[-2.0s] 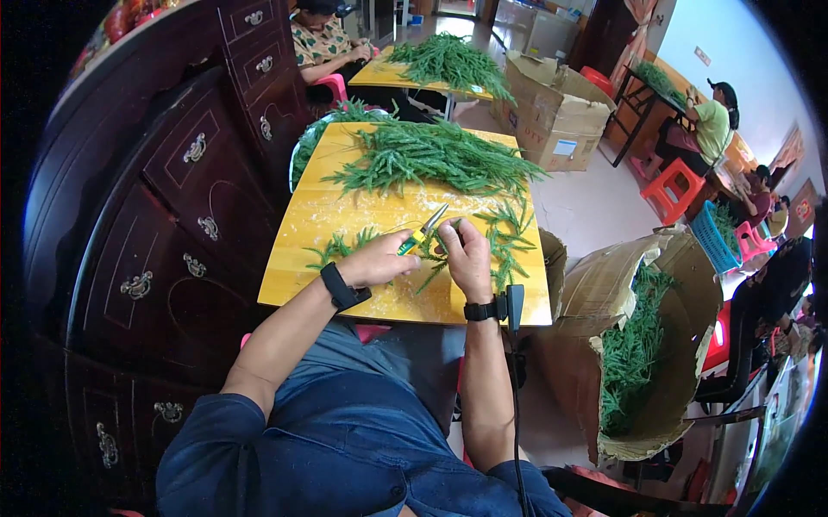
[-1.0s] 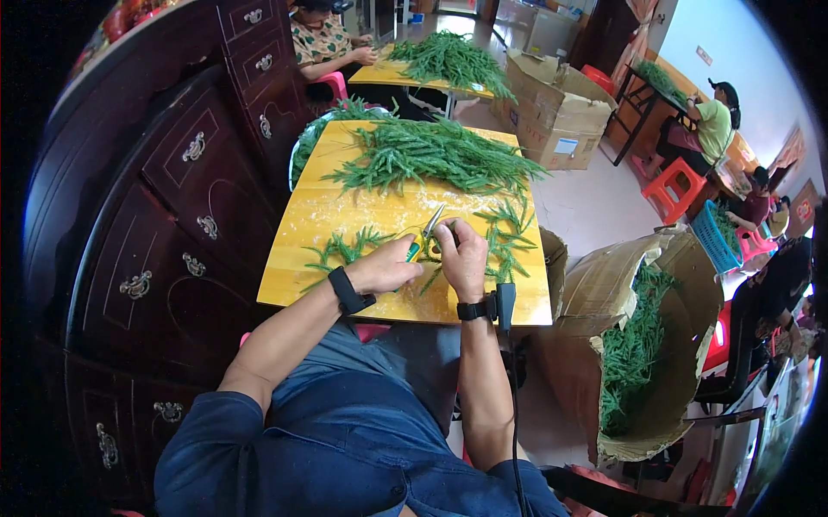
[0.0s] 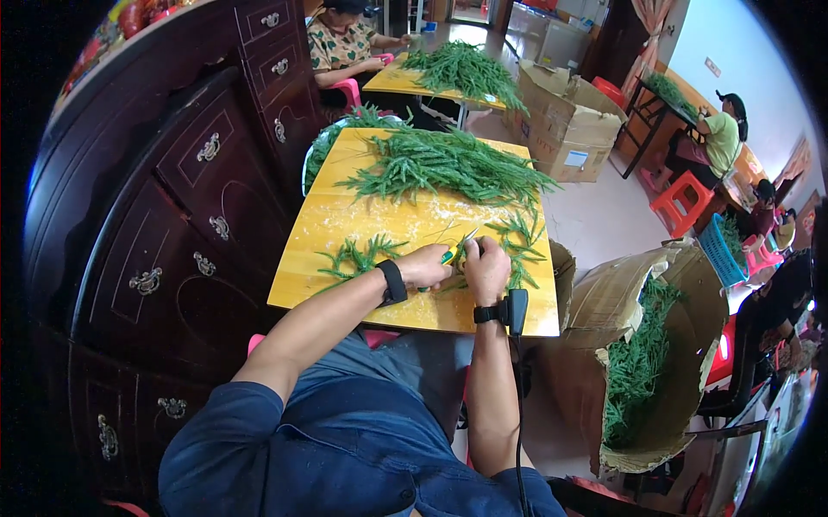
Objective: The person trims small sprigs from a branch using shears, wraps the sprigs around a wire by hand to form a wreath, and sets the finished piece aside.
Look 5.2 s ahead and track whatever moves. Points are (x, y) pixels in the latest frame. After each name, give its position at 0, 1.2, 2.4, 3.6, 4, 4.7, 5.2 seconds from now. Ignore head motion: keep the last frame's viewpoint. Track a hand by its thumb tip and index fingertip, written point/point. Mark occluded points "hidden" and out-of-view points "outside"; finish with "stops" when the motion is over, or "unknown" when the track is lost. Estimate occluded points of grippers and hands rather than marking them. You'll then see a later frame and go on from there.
yellow and green handled pliers: (457, 249) (388, 208) (453, 269) (445, 254) (444, 252) (447, 251) (445, 245)
green wired sprig: (457, 273) (420, 273) hidden hidden hidden hidden hidden
green wired sprig: (521, 269) (521, 269) (491, 274) (468, 277) (461, 276) stops
left hand: (452, 273)/(450, 270) (390, 215)/(410, 216) (455, 289)/(460, 278) (439, 280)/(434, 268) (439, 280)/(437, 263) (445, 280)/(446, 270) (443, 274)/(445, 263)
right hand: (470, 240)/(477, 247) (431, 247)/(425, 246) (504, 259)/(510, 253) (472, 249)/(470, 248) (463, 246)/(464, 247) (466, 245)/(467, 246) (470, 244)/(471, 245)

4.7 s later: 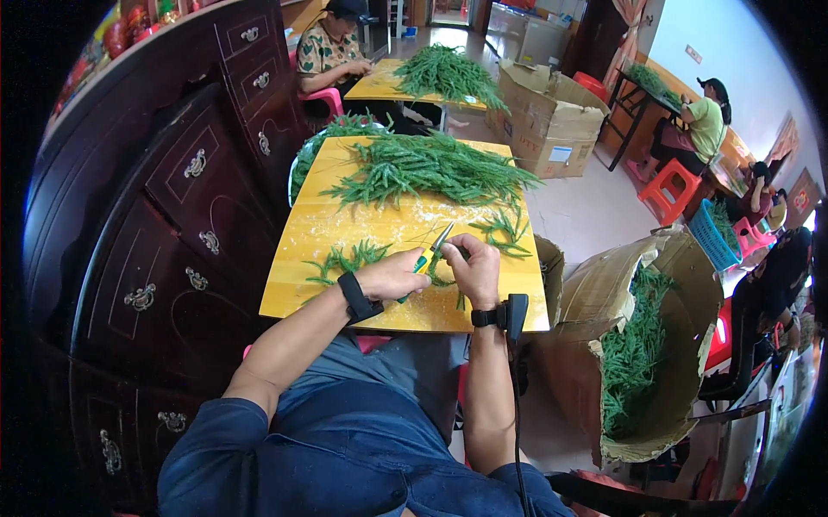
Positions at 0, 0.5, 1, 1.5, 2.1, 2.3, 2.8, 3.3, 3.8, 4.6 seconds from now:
yellow and green handled pliers: (431, 253) (429, 247) (432, 255) (441, 252) (439, 252) (432, 243) (414, 226) (400, 227) (386, 229) (389, 240)
green wired sprig: (448, 277) (448, 272) (447, 279) (455, 283) (455, 280) (467, 261) (504, 244) (451, 276) (435, 285) (435, 285)
left hand: (431, 281)/(431, 272) (429, 275)/(430, 265) (427, 279)/(430, 264) (438, 276)/(439, 268) (438, 274)/(439, 270) (437, 260)/(440, 257) (415, 233)/(429, 228) unknown
right hand: (449, 246)/(451, 247) (453, 244)/(455, 245) (451, 246)/(456, 248) (459, 246)/(464, 249) (458, 243)/(465, 247) (476, 237)/(477, 242) (527, 232)/(517, 231) (465, 247)/(459, 251) (449, 253)/(454, 251) (482, 241)/(495, 231)

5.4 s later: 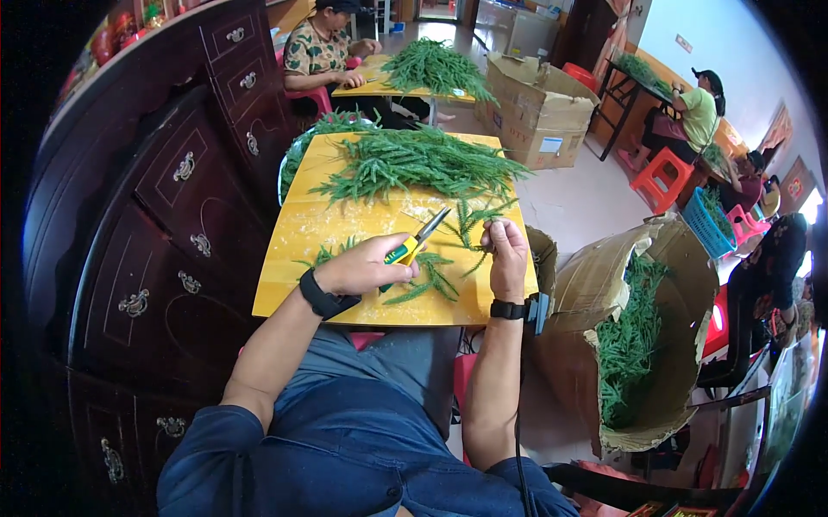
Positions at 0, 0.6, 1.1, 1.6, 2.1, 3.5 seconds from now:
green wired sprig: (476, 229) (445, 230) (442, 242) (440, 238) (449, 240) (452, 239)
left hand: (414, 271)/(424, 256) (408, 266)/(409, 254) (409, 270)/(410, 261) stops
right hand: (498, 223)/(488, 226) (466, 231)/(458, 233) (450, 230)/(447, 236) (434, 238)/(436, 242) (428, 238)/(432, 236) (426, 240)/(432, 234)

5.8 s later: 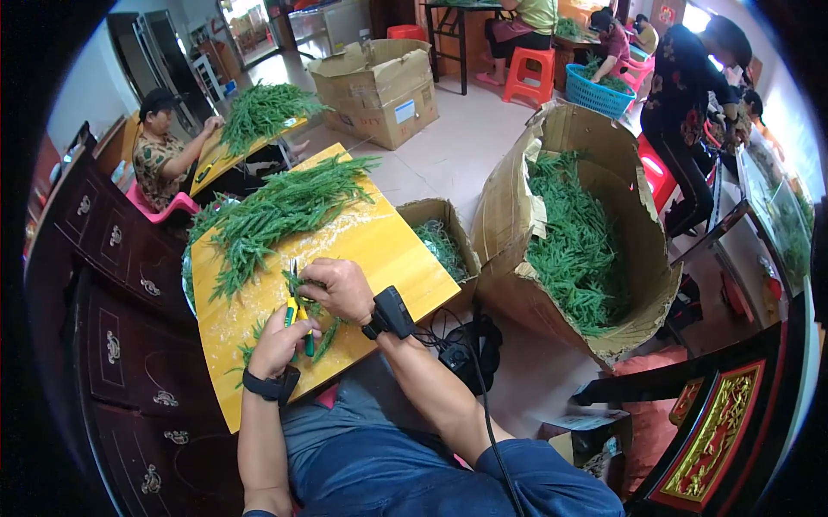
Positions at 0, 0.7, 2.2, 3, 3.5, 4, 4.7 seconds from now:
yellow and green handled pliers: (294, 309) (297, 308) (309, 296) (317, 297) (304, 311) stops
left hand: (307, 322)/(311, 317) (310, 322)/(313, 314) (318, 317)/(318, 310) (327, 320)/(322, 307) (321, 325)/(322, 314) (320, 326)/(323, 313) (328, 322)/(327, 315)

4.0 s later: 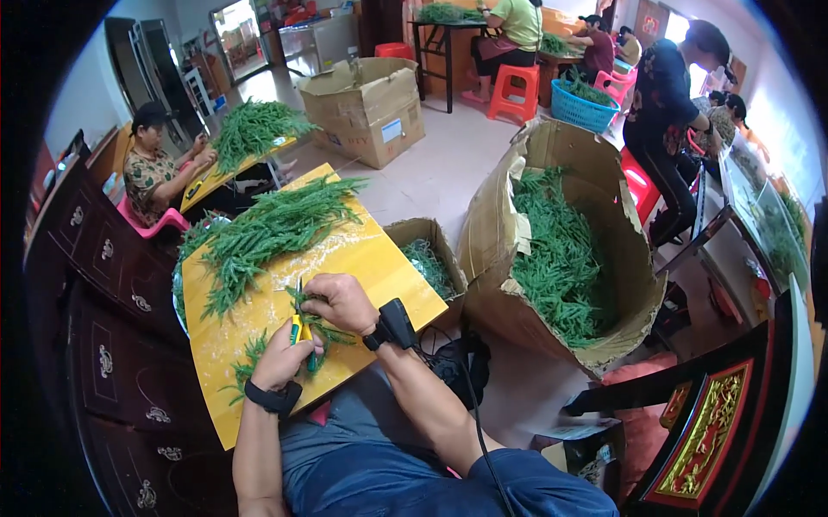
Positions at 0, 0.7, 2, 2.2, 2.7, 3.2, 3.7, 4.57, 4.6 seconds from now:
yellow and green handled pliers: (299, 327) (302, 328) (309, 310) (328, 304) (362, 287) stops
bunch of green sprigs: (251, 362) (251, 362) (251, 362) (251, 362) (251, 362) (266, 360) (292, 360) (236, 338) (233, 335)
green wired sprig: (305, 305) (308, 306) (382, 251) (398, 245) (404, 254) (337, 303) hidden hidden hidden
left hand: (312, 344)/(315, 332) (320, 340)/(319, 333) (314, 318)/(323, 311) (341, 322)/(341, 307) (373, 311)/(344, 284) (261, 367)/(241, 343) (277, 373)/(268, 364) (229, 344)/(232, 336) (226, 343)/(230, 334)
right hand: (308, 307)/(309, 298) (311, 310)/(313, 301) (388, 236)/(382, 243) (414, 230)/(405, 235) (413, 238)/(403, 231) (338, 287)/(332, 285) (342, 318)/(334, 310) (268, 310)/(263, 301) (268, 308)/(264, 299)

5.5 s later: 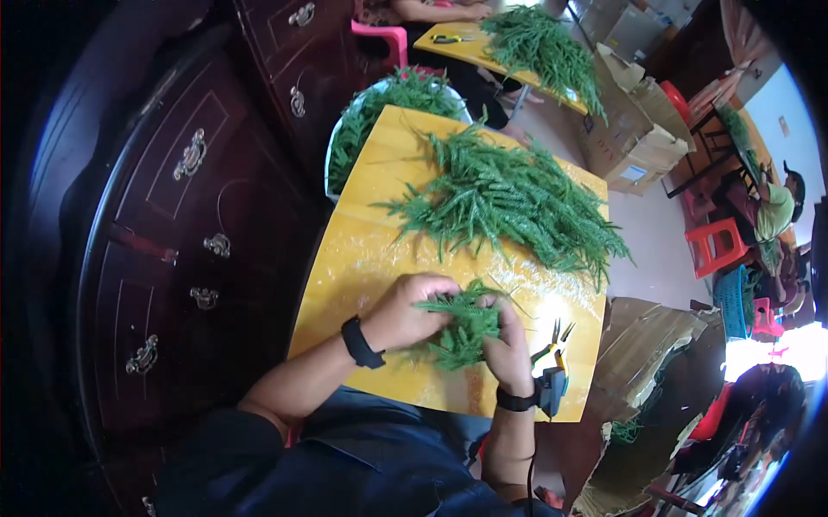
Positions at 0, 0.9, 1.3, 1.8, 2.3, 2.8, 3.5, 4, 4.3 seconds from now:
yellow and green handled pliers: (556, 349) (556, 349) (556, 349) (556, 349) (556, 349) (556, 349) (556, 349) (555, 348) (531, 338)
bunch of green sprigs: (463, 326) (506, 320) (500, 304) (413, 157) (362, 125) hidden hidden hidden hidden
left hand: (452, 305)/(455, 294) (472, 287)/(491, 267) (490, 312)/(501, 276) (390, 142)/(400, 134) (349, 119)/(351, 121) (340, 126)/(338, 133) (431, 360)/(448, 337) (535, 359)/(529, 345) (512, 346)/(501, 339)
right hand: (485, 327)/(485, 300) (502, 302)/(504, 288) (484, 302)/(502, 282) (478, 309)/(508, 271) (517, 322)/(518, 302) (499, 316)/(502, 304) (500, 329)/(525, 300) (560, 362)/(566, 358) (553, 356)/(568, 341)

